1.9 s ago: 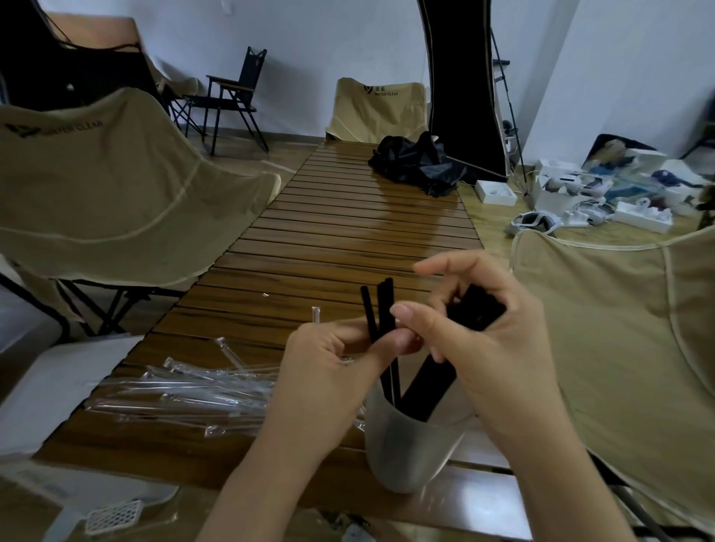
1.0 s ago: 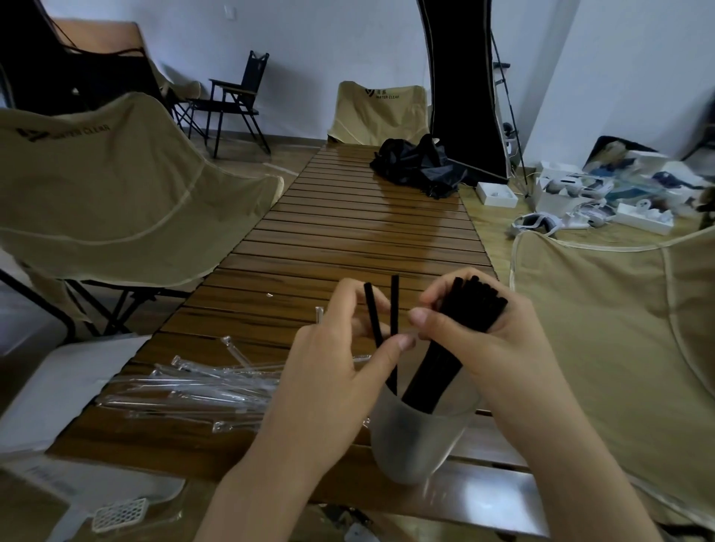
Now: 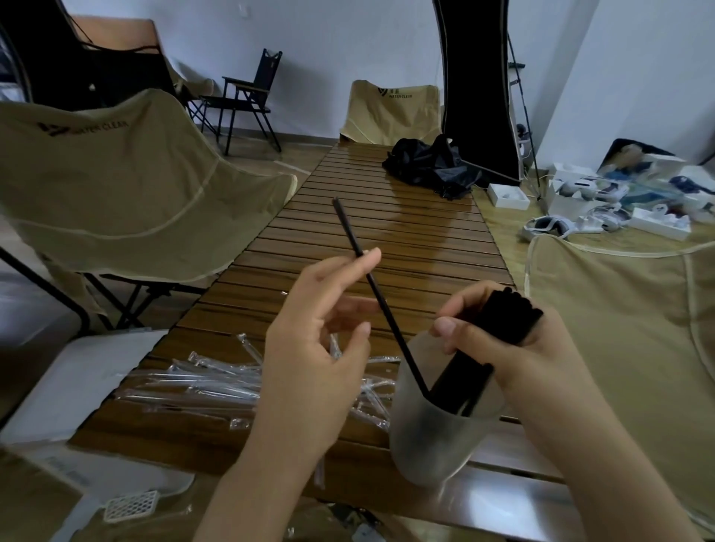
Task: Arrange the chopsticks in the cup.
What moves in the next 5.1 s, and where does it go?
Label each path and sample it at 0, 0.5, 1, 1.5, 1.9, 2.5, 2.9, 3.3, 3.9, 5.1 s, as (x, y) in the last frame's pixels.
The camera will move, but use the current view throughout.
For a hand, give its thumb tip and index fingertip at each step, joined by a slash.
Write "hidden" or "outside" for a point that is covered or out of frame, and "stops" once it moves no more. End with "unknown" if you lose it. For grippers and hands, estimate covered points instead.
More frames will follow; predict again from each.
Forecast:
bundle of black chopsticks: (469, 367) (475, 365) (482, 377) (477, 376) (484, 384) (496, 382) (481, 384) (483, 373) (461, 353) (467, 356)
single black chopstick: (385, 307) (369, 319) (346, 324) (286, 246) (328, 218) (414, 373) (433, 388) hidden hidden hidden
frosted plastic cup: (444, 416) (444, 416) (444, 416) (444, 416) (444, 416) (444, 416) (449, 415) (445, 410) (430, 389) (427, 389)
left hand: (371, 325)/(381, 250) (369, 325)/(368, 298) (309, 311)/(316, 276) (361, 299)/(374, 316) (414, 301)/(429, 333) (481, 384)/(459, 326) (497, 460)/(488, 328) (483, 450)/(464, 331) (478, 435)/(421, 293) (439, 435)/(422, 314)
right hand: (428, 325)/(441, 327) (457, 308)/(446, 328) (517, 278)/(474, 347) (538, 281)/(452, 334) (605, 331)/(459, 339) (521, 336)/(453, 281) (491, 368)/(411, 311) (448, 388)/(447, 358) (461, 307)/(461, 292) (453, 313)/(458, 312)

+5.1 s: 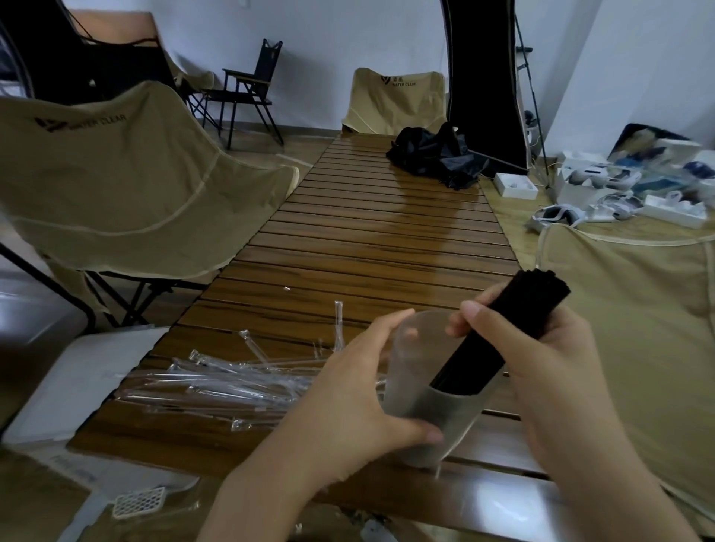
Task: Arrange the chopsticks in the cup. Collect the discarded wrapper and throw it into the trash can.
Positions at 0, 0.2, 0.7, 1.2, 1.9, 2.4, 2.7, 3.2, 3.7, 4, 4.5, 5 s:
bundle of black chopsticks: (480, 355) (478, 354) (473, 351) (473, 335) (501, 302) (519, 306) stops
frosted plastic cup: (438, 391) (438, 390) (434, 389) (439, 371) (472, 341) (489, 347) stops
large bunch of clear plastic wrappers: (237, 387) (237, 387) (237, 387) (237, 387) (237, 387) (237, 387) (237, 387) (237, 387) (263, 388) (241, 375) (251, 364) (274, 339)
left hand: (451, 440)/(431, 311) (449, 438)/(429, 309) (438, 443)/(425, 313) (433, 407)/(416, 292) (465, 366)/(445, 280) (468, 361)/(461, 287) (469, 358)/(463, 285) (438, 359)/(435, 299) (313, 429)/(286, 338) (309, 409)/(299, 324) (311, 389)/(312, 350) (305, 353)/(310, 345)
right hand: (465, 309)/(471, 308) (467, 313)/(469, 298) (483, 411)/(450, 323) (453, 406)/(453, 305) (473, 363)/(497, 281) (473, 367)/(510, 287) (478, 363)/(519, 280) (481, 402)/(548, 337) (379, 415)/(377, 357) (349, 403)/(341, 364) (373, 371)/(360, 356) (377, 367)/(370, 348)

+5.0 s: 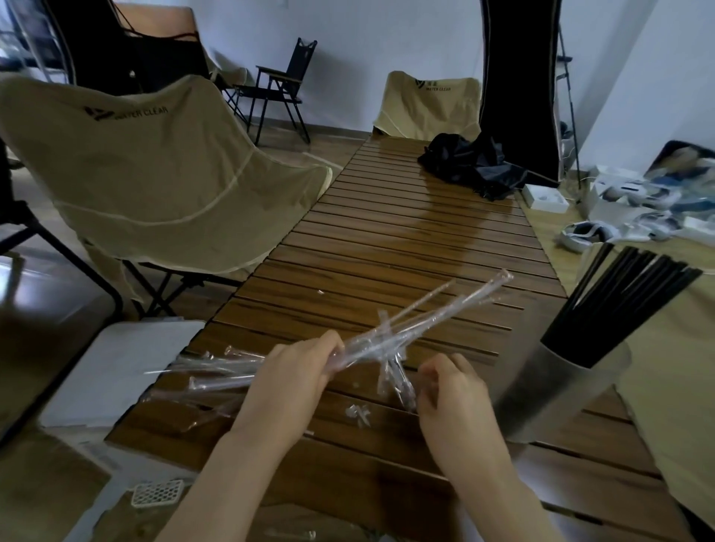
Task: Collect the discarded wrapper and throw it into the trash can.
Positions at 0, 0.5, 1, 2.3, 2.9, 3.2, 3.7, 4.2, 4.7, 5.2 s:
large bunch of clear plastic wrappers: (341, 355) (292, 223) (300, 250) (277, 246) (275, 243) (315, 289) (343, 342) (325, 321) (311, 282) (278, 271)
small bunch of clear plastic wrappers: hidden hidden hidden (360, 393) (360, 393) (365, 400) (374, 392) (378, 374) (371, 366) (393, 350)
left hand: (345, 363)/(351, 355) (313, 266)/(317, 274) (335, 297)/(329, 296) (305, 292)/(313, 308) (313, 279)/(326, 306) (325, 312)/(327, 326) (345, 365)/(338, 359) (324, 342)/(331, 343) (322, 302)/(333, 328) (292, 294)/(301, 302)
right hand: (418, 383)/(413, 363) (415, 379)/(409, 350) (408, 382)/(404, 352) (396, 395)/(411, 350) (430, 383)/(417, 375) (356, 396)/(384, 374) (381, 389)/(384, 375) (351, 387)/(381, 370) (378, 378)/(379, 372) (396, 379)/(394, 364)

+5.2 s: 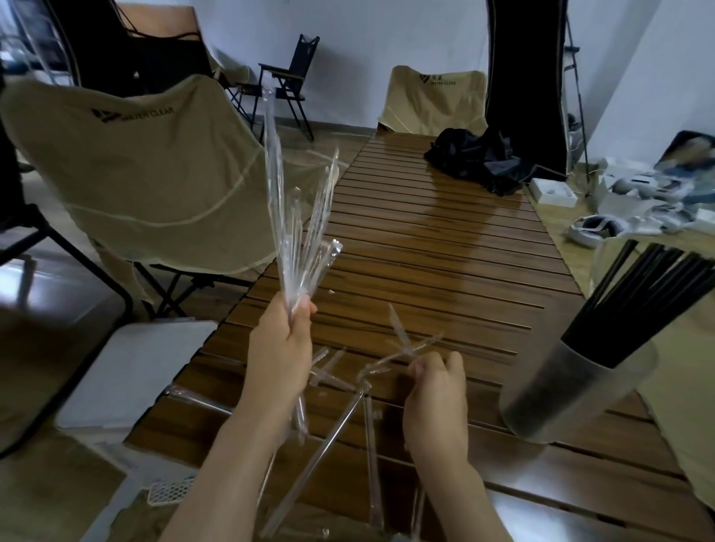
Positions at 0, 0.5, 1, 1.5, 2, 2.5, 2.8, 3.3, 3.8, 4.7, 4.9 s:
large bunch of clear plastic wrappers: (296, 274) (274, 322) (302, 353) (331, 349) (322, 322) (335, 350) (324, 332) (294, 304) (253, 315) (293, 326) (308, 321)
small bunch of clear plastic wrappers: (409, 351) (418, 345) (378, 343) (366, 363) (401, 346) (414, 346) (430, 349) (432, 351) (425, 360) (381, 390) (393, 386)
left hand: (307, 296)/(315, 304) (267, 339)/(263, 348) (317, 370)/(294, 342) (324, 364)/(319, 344) (328, 352)/(315, 343) (344, 365)/(327, 356) (316, 355)/(310, 350) (305, 329)/(313, 336) (278, 313)/(298, 337) (323, 324)/(320, 340) (317, 326)/(322, 352)
right hand: (411, 380)/(409, 365) (426, 361)/(418, 346) (382, 347)/(389, 359) (373, 367)/(378, 377) (412, 359)/(401, 354) (389, 347)/(412, 380) (420, 356)/(418, 379) (434, 346)/(413, 348) (430, 350)/(408, 354) (380, 392)/(384, 386) (395, 385)/(396, 368)

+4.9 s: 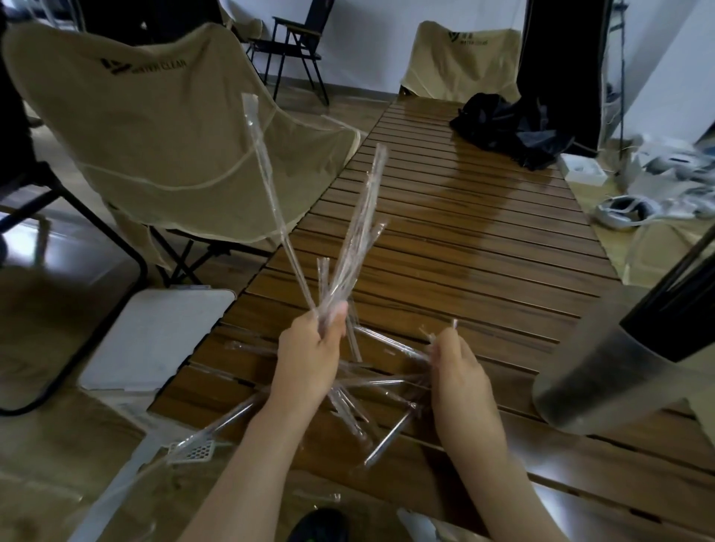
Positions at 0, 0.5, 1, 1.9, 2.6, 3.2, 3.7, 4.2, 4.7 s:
large bunch of clear plastic wrappers: (334, 296) (305, 247) (210, 247) (204, 264) (343, 246) (362, 335) (357, 310) (341, 287) (314, 253)
small bunch of clear plastic wrappers: (425, 369) (447, 349) (461, 343) (448, 333) (431, 342) (446, 335) (434, 307) (409, 286) (402, 273)
left hand: (343, 302)/(347, 329) (327, 248)/(332, 293) (236, 223)/(273, 258) (218, 239)/(259, 266) (348, 264)/(355, 285) (367, 351)/(360, 325) (323, 314)/(331, 310) (317, 298)/(318, 305) (295, 295)/(297, 286)
right hand: (422, 366)/(424, 349) (445, 331)/(438, 342) (440, 336)/(446, 357) (450, 341)/(449, 341) (432, 347)/(440, 349) (450, 345)/(449, 340) (433, 325)/(434, 309) (417, 301)/(411, 306) (395, 276)/(387, 316)

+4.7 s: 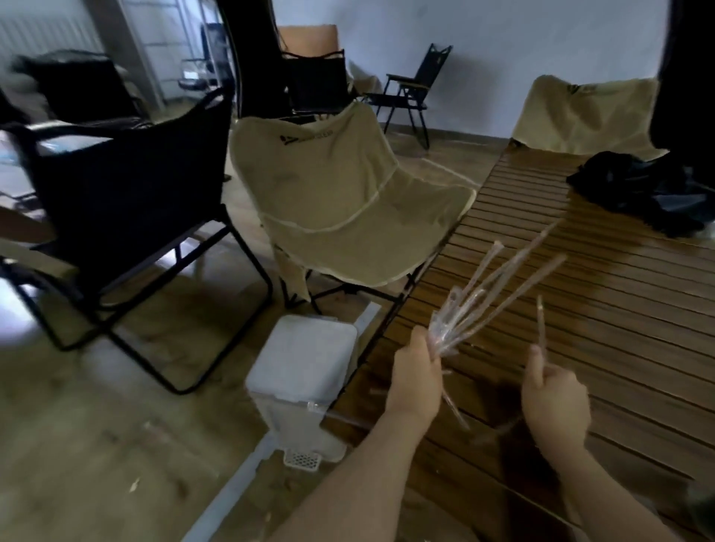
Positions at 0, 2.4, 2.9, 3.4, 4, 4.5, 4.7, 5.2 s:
large bunch of clear plastic wrappers: (458, 316) hidden (302, 354) (312, 366) (302, 362) (301, 368) (305, 368) (322, 363)
small bunch of clear plastic wrappers: (541, 346) (324, 352) hidden hidden hidden hidden hidden hidden
right hand: (533, 349)/(521, 384) (320, 354)/(324, 351) (305, 355)/(304, 347) (315, 337)/(317, 342) (299, 315)/(300, 320) (300, 332)/(306, 331) (305, 330)/(308, 331) (323, 339)/(305, 333)

